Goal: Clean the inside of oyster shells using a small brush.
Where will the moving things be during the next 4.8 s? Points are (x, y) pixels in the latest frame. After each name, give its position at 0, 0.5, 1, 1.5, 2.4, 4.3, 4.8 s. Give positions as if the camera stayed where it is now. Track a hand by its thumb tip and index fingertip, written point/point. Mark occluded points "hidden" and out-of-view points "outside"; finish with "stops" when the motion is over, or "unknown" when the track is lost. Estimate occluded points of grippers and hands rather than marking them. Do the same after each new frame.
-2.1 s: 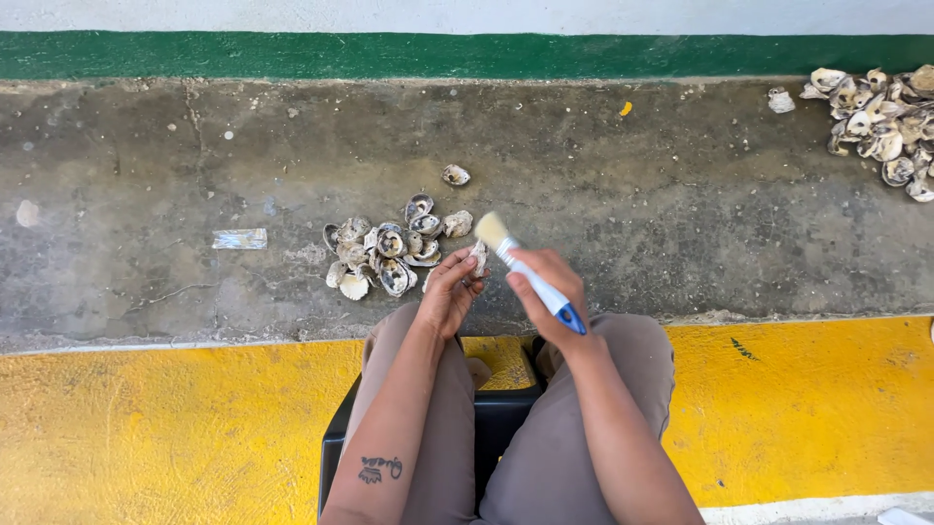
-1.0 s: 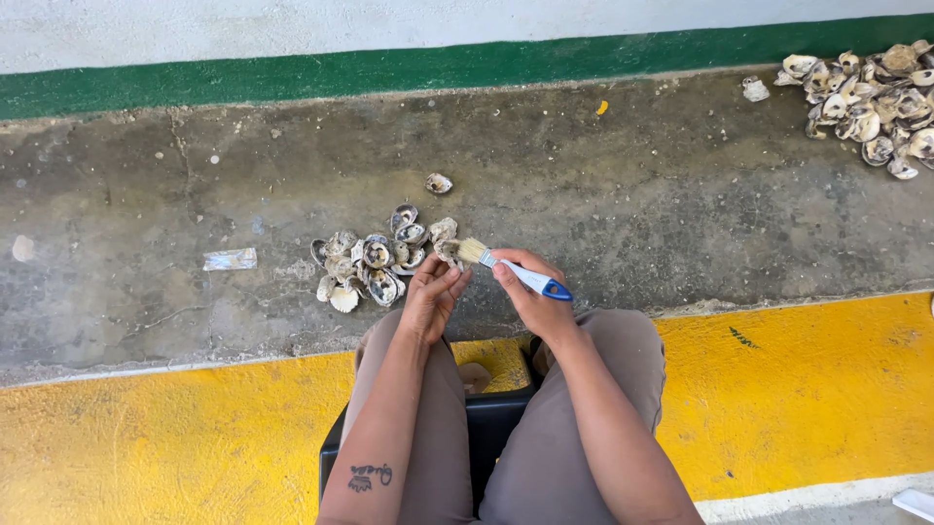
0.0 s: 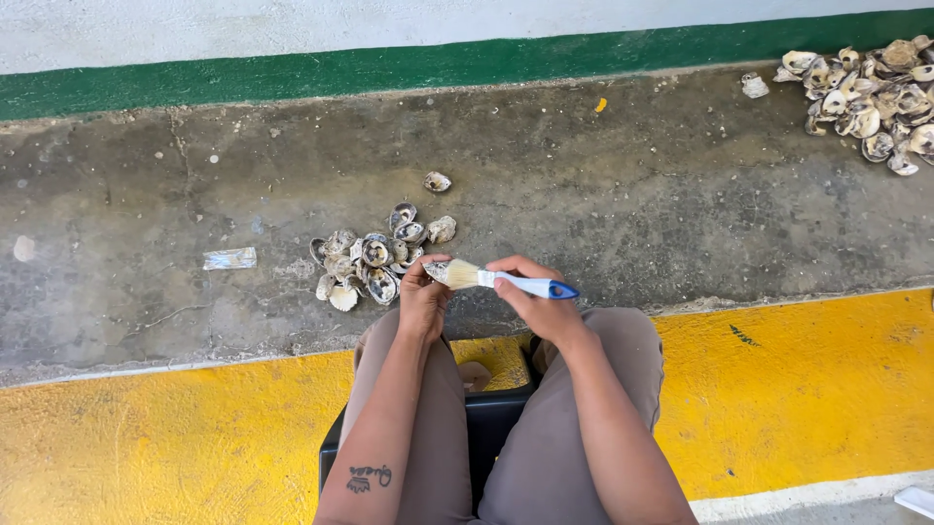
small brush with white and blue handle: (508, 281) (511, 284) (518, 281) (525, 279) (526, 267) (759, 131) (638, 199)
oval gray-white oyster shell: (439, 271) (435, 272) (433, 270) (437, 269) (452, 264) (483, 259) (483, 259)
small whitish oyster shell: (754, 86) (754, 86) (754, 86) (754, 86) (754, 86) hidden (607, 183)
left hand: (451, 283)/(446, 258) (450, 277)/(442, 257) (448, 278)/(440, 254) (450, 279)/(443, 254) (450, 264)/(460, 241) (366, 322)/(360, 309) (488, 295)/(481, 275)
right hand: (497, 282)/(491, 271) (498, 283)/(491, 276) (502, 281)/(493, 272) (507, 276)/(499, 269) (512, 264)/(508, 256) (736, 118)/(757, 101) (608, 185)/(601, 171)

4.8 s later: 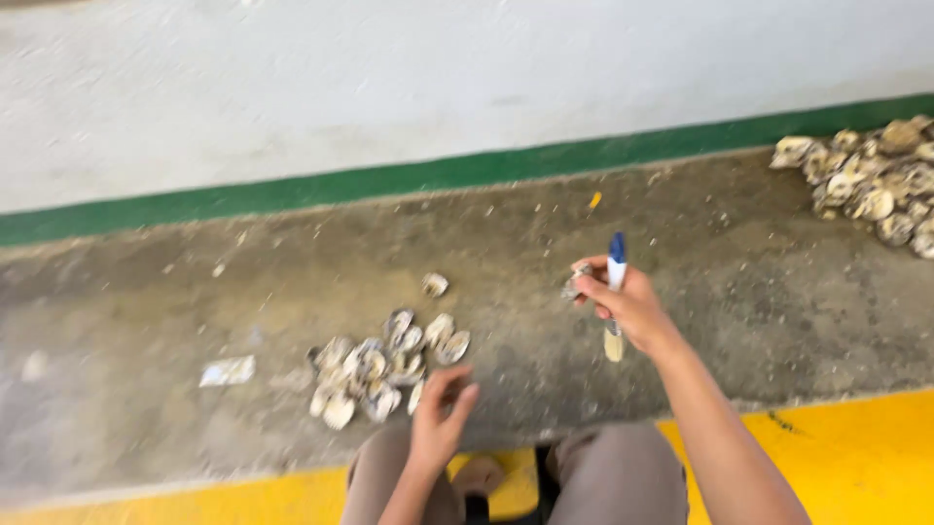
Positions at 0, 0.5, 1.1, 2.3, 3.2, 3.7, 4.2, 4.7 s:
small brush with white and blue handle: (614, 295) (591, 414) (568, 439) (591, 431) (573, 427) (540, 466) (539, 472) (543, 477)
small whitish oyster shell: (576, 283) (474, 427) (463, 440) (484, 436) (482, 429) (476, 433) (481, 422) (475, 429)
left hand: (472, 392)/(466, 371) (485, 408)/(486, 401) (492, 414)/(483, 408) (492, 412)/(486, 409) (483, 407)/(488, 383) (469, 399)/(485, 400) (479, 399)/(490, 395) (475, 401)/(491, 391)
right hand: (581, 282)/(578, 267) (575, 379)/(548, 365) (546, 432)/(537, 412) (563, 428)/(568, 409) (547, 426)/(547, 408) (520, 464)/(515, 447) (519, 467)/(513, 453) (519, 474)/(512, 462)

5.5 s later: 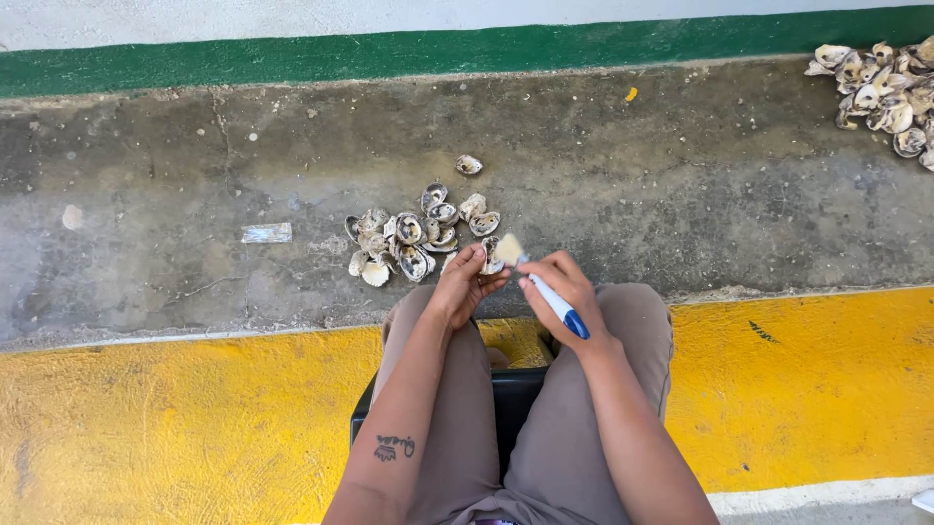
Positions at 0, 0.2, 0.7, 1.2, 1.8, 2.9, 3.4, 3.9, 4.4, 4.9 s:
small brush with white and blue handle: (543, 287) (542, 291) (541, 282) (554, 273) (531, 287) (529, 285) (543, 278) (519, 296) (519, 293) (527, 286)
small whitish oyster shell: (492, 255) (491, 257) (495, 262) (495, 257) (488, 261) (482, 244) (485, 240) stops
left hand: (480, 248)/(495, 249) (482, 250)/(496, 247) (485, 252)/(499, 251) (487, 252)/(494, 246) (479, 248)/(483, 247) (472, 245)/(473, 243) (468, 244)/(468, 243) (464, 241)/(470, 229) stops
right hand: (524, 285)/(520, 270) (524, 285)/(522, 270) (524, 279)/(520, 265) (532, 270)/(533, 253) (518, 284)/(516, 267) (515, 285)/(514, 268) (524, 275)/(525, 260) (502, 292)/(502, 273) (504, 292)/(502, 272) (510, 283)/(511, 266)

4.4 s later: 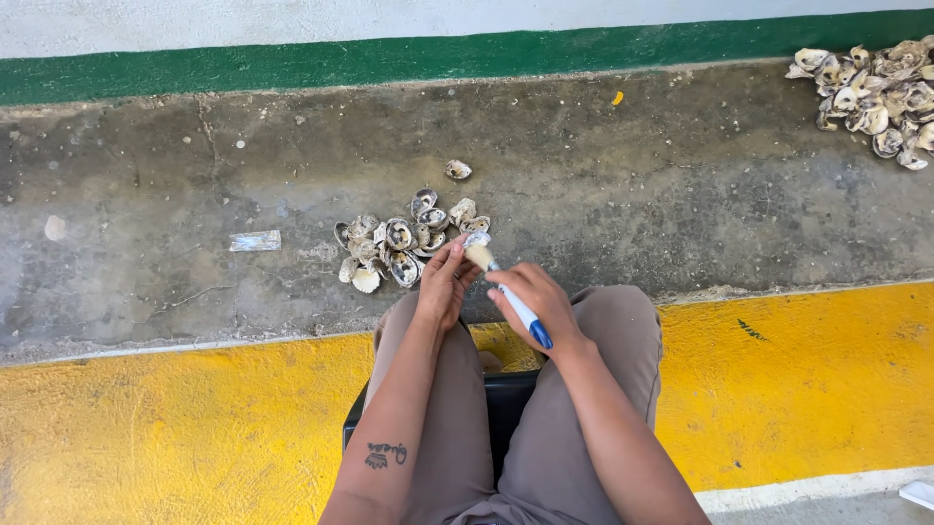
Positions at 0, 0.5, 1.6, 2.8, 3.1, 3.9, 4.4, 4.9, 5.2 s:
small brush with white and blue handle: (509, 296) (517, 288) (526, 286) (529, 289) (535, 288) (528, 290) stops
small whitish oyster shell: (476, 242) (474, 237) (473, 248) (483, 256) (486, 262) (485, 257) (481, 259) stops
left hand: (457, 245)/(468, 235) (461, 247)/(464, 235) (458, 247)/(481, 266) (469, 250)/(479, 275) (471, 251)/(480, 279) (472, 250)/(484, 277) (470, 252)/(485, 272) (466, 250)/(475, 245) (466, 253)/(470, 239)
right hand: (494, 295)/(492, 275) (500, 286)/(501, 269) (503, 284)/(504, 266) (512, 286)/(509, 274) (517, 279)/(516, 267) (509, 282)/(509, 266) (507, 282)/(506, 268) (507, 281)/(511, 254) (504, 288)/(506, 260)

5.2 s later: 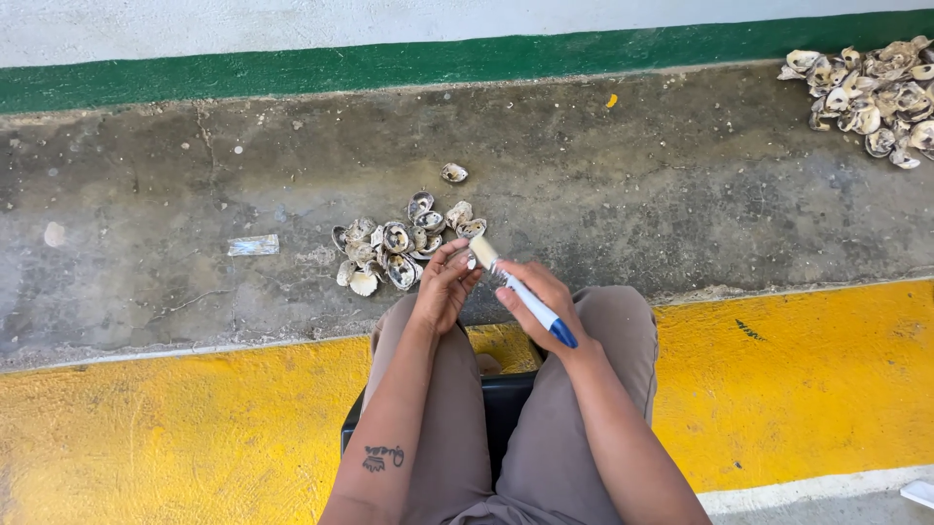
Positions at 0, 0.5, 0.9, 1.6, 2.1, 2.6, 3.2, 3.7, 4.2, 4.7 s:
small brush with white and blue handle: (522, 292) (521, 285) (531, 281) (529, 281) (546, 271) (537, 283) (515, 288) (511, 290) (509, 293) (497, 290)
small whitish oyster shell: (473, 258) (470, 247) (473, 248) (470, 258) (473, 260) (466, 259) (458, 248) (452, 243) (465, 249) (458, 253)
left hand: (463, 257)/(467, 243) (452, 252)/(469, 247) (457, 259)/(471, 247) (461, 268)/(464, 254) (461, 274)/(466, 247) (459, 270)/(466, 245) (450, 251)/(459, 248) (448, 248)/(448, 252) (451, 249)/(450, 238) (452, 254)/(449, 244)
right hand: (500, 290)/(502, 263) (500, 286)/(500, 259) (508, 279)/(509, 256) (509, 277)/(509, 255) (523, 265)/(525, 250) (520, 272)/(518, 259) (497, 291)/(497, 268) (493, 293)/(492, 267) (490, 290)/(491, 264) (484, 295)/(482, 267)

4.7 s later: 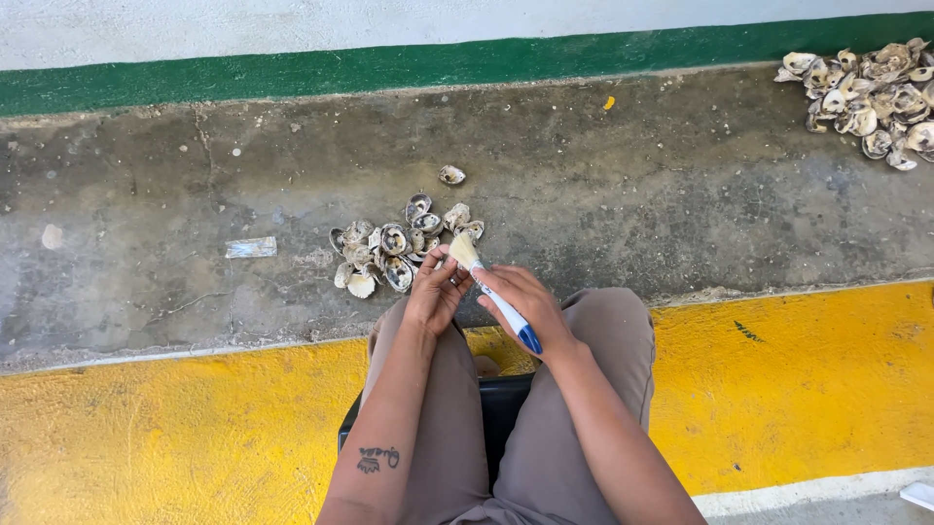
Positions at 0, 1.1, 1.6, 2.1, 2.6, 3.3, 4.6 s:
small brush with white and blue handle: (495, 293) (501, 292) (508, 296) (507, 295) (512, 295) (520, 284) (595, 316)
small whitish oyster shell: (457, 258) (457, 255) (455, 255) (457, 255) (458, 255) (488, 248) (512, 245)
left hand: (451, 259)/(447, 249) (447, 258)/(445, 244) (446, 258)/(448, 243) (447, 258)/(451, 244) (449, 259)/(451, 244) (475, 271)/(474, 255) (493, 244)/(508, 215)
right hand: (482, 299)/(479, 271) (488, 297)/(484, 269) (490, 299)/(486, 274) (488, 299)/(485, 274) (491, 299)/(488, 276) (506, 284)/(503, 266) (582, 313)/(578, 288)

